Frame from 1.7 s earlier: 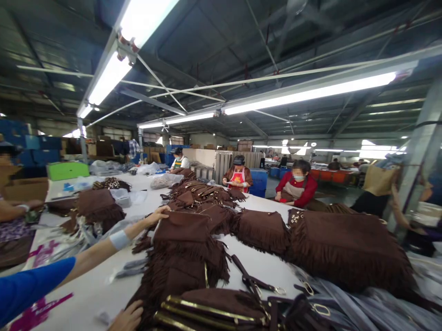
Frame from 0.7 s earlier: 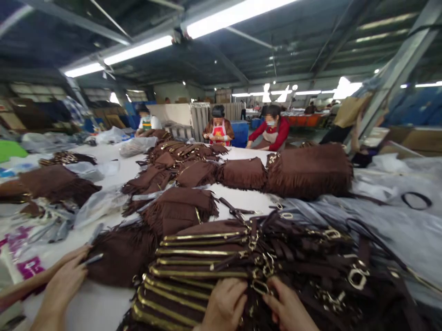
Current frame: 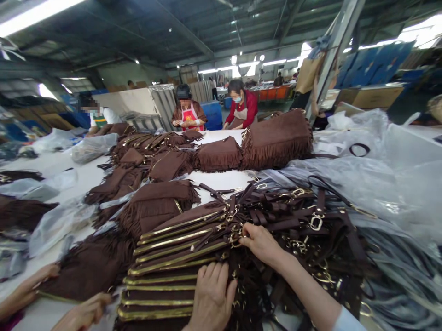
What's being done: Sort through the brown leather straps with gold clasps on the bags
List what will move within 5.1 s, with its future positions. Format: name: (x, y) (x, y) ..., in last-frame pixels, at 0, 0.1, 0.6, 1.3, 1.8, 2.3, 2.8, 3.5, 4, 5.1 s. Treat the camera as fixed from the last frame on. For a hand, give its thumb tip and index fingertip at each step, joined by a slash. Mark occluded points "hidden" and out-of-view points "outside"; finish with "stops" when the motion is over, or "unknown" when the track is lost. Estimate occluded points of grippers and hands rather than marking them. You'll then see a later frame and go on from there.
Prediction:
brown leather strap with gold clasp: hidden hidden (309, 310) (308, 329) outside (265, 326) (262, 314) (256, 297) (254, 290) (237, 257)
left hand: (231, 280)/(231, 267) (235, 280)/(233, 266) (236, 273)/(234, 263) (235, 272)/(233, 261) (278, 308)/(279, 328) (268, 308)/(264, 329) (235, 279)/(239, 272) (236, 267)/(237, 267) (234, 267)/(238, 266) (237, 261)/(239, 267)
right hand: (243, 239)/(243, 239) (243, 240)/(244, 238) (321, 325)/(318, 316) outside outside outside/(263, 312) (272, 326)/(261, 310) (265, 309)/(256, 299) (261, 302)/(254, 291) (245, 267)/(239, 258)

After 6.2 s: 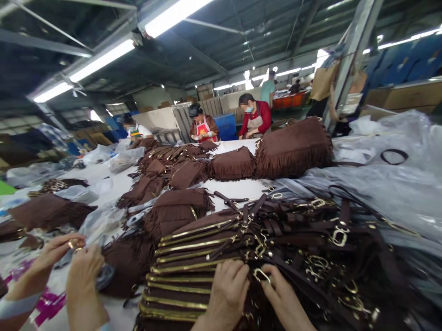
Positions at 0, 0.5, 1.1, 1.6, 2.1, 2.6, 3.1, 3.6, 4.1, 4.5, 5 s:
brown leather strap with gold clasp: (262, 276) (258, 260) (258, 276) stops
brown leather strap with gold clasp: hidden hidden hidden hidden hidden outside outside (287, 310) (257, 306) (256, 307) (251, 311)
left hand: (233, 275)/(236, 268) (239, 301)/(239, 289) (243, 288)/(245, 286) (233, 291)/(245, 291) (236, 292)/(246, 291) (238, 290)/(245, 288) (243, 290)/(247, 291) (247, 286)/(248, 286) (247, 288)/(250, 296) (251, 295)/(251, 305) (250, 293)/(249, 305)
right hand: (263, 280)/(258, 275) (259, 259)/(256, 254) (294, 329)/(284, 322) outside unknown

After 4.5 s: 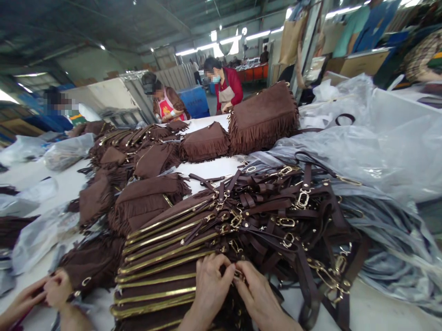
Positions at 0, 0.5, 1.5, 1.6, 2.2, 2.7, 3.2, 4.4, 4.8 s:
brown leather strap with gold clasp: (235, 273) (232, 277) (233, 276) (232, 277) (236, 268) (235, 256) (231, 248) (231, 244) (232, 250)
left hand: (230, 264)/(231, 272) (229, 263)/(230, 273) (229, 266)/(231, 272) (228, 266)/(229, 278) (225, 267)/(230, 260) (222, 261)/(226, 256) (221, 260)/(226, 266) (217, 291)/(223, 274) (229, 283)/(229, 266)
right hand: (237, 277)/(231, 275) (237, 287)/(230, 280) (236, 276)/(234, 285) (235, 278)/(233, 287) (242, 274)/(237, 280) (240, 263)/(237, 267) (240, 258)/(233, 260) (236, 244)/(236, 240) (238, 251)/(234, 248)

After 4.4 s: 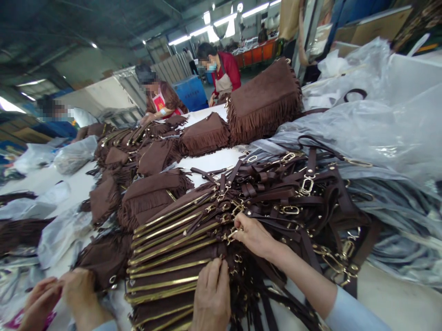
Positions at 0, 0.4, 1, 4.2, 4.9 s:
brown leather strap with gold clasp: (233, 234) (233, 240) (235, 248) stops
brown leather strap with gold clasp: hidden hidden hidden (294, 243) (243, 262)
left hand: (221, 279)/(226, 263) (232, 271)/(232, 255) (234, 262)/(233, 253) (231, 266)/(233, 257) (233, 266)/(238, 251)
right hand: (237, 234)/(237, 231) (240, 241)/(236, 238) (277, 281)/(271, 266) (301, 251)/(291, 249) (255, 270)/(243, 267)

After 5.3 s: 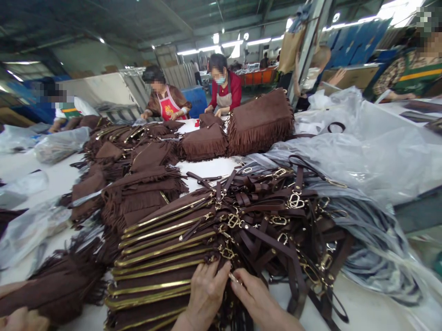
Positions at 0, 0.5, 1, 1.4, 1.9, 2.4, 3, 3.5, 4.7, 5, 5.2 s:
brown leather strap with gold clasp: (233, 277) (234, 272) (230, 269) (233, 262) (231, 256) (229, 256) (228, 264) (231, 252) (233, 259) stops
brown leather strap with gold clasp: hidden hidden hidden hidden hidden hidden hidden hidden (317, 238) (323, 274) (322, 255)
left hand: (224, 272)/(230, 263) (225, 272)/(227, 261) (224, 268)/(227, 262) (225, 266)/(229, 261) (226, 265)/(230, 263) (226, 265)/(230, 267) (224, 264)/(226, 273) (209, 297)/(218, 283) (221, 275)/(228, 263) stops
right hand: (233, 285)/(232, 289) (233, 277)/(234, 283) (234, 276)/(230, 280) (237, 267)/(233, 270) (235, 264)/(232, 267) (234, 263)/(232, 266) (235, 271)/(232, 272) (233, 254)/(233, 250) (318, 246)/(317, 239) (325, 285)/(323, 273) (322, 257)/(324, 248)

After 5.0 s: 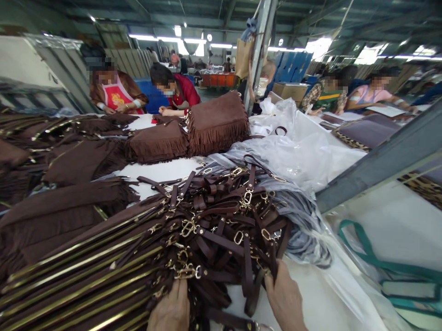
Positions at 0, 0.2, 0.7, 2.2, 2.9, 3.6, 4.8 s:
brown leather strap with gold clasp: (272, 261) (270, 244) (263, 238) (263, 277) (191, 288) (191, 291) (188, 280)
left hand: (176, 299)/(184, 283) (176, 298)/(184, 281) (176, 297)/(184, 278) (177, 299)/(186, 277) (187, 290)/(191, 302) (183, 289)/(189, 301) (177, 287)/(182, 288)
right hand: (273, 272)/(272, 260) (270, 246)/(273, 237) (263, 239)/(260, 231) (260, 266)/(252, 266) (198, 318)/(193, 286) (192, 312)/(184, 302) (195, 282)/(188, 281)

